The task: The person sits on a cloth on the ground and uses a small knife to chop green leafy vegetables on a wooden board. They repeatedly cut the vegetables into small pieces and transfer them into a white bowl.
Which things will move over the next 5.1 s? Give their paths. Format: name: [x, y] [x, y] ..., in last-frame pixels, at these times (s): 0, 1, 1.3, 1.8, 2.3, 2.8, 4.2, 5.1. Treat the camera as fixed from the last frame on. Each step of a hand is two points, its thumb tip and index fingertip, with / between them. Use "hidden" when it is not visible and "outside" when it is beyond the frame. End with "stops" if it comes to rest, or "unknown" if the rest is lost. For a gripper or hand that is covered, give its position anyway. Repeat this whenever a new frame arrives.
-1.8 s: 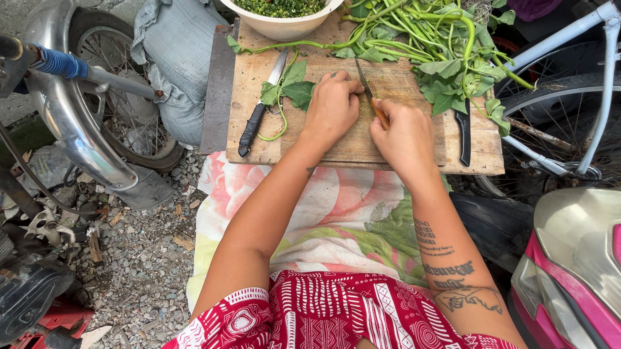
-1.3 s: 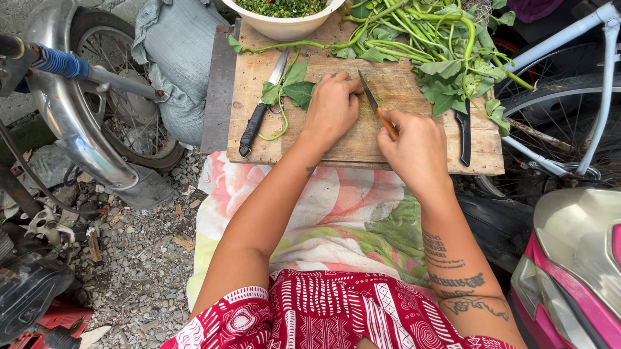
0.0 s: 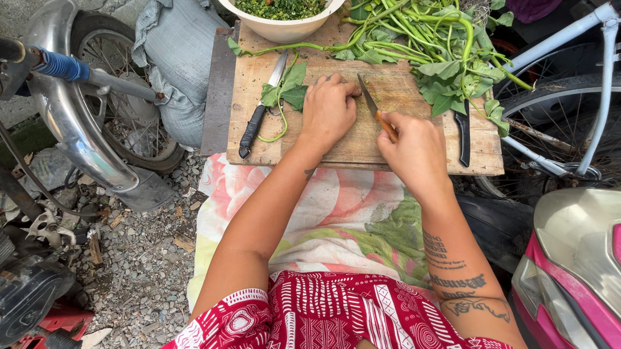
small knife with orange wooden handle: [376, 110] [373, 111] [366, 98] [365, 100] [368, 110] [375, 107] [375, 110] [368, 102]
right hand: [382, 131]/[380, 115] [381, 133]/[380, 119] [372, 121]/[370, 107] [371, 123]/[370, 108] [375, 131]/[374, 116] [382, 130]/[380, 113] [382, 131]/[380, 117] [374, 124]/[372, 110]

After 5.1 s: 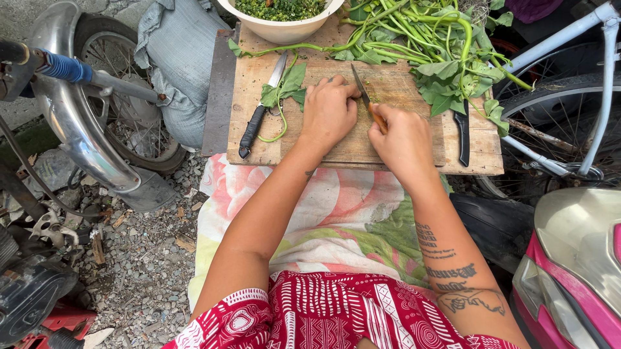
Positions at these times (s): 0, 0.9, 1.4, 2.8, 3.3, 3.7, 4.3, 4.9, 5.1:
right hand: [374, 123]/[373, 109] [375, 123]/[373, 108] [375, 126]/[373, 113] [382, 122]/[381, 107] [385, 122]/[384, 107] [375, 110]/[374, 96] stops

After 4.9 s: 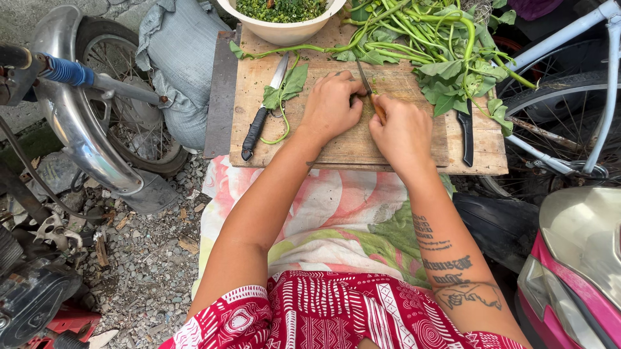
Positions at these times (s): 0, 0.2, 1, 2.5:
right hand: [375, 115]/[375, 103] [374, 115]/[375, 102] [384, 124]/[383, 110] [378, 122]/[376, 107]

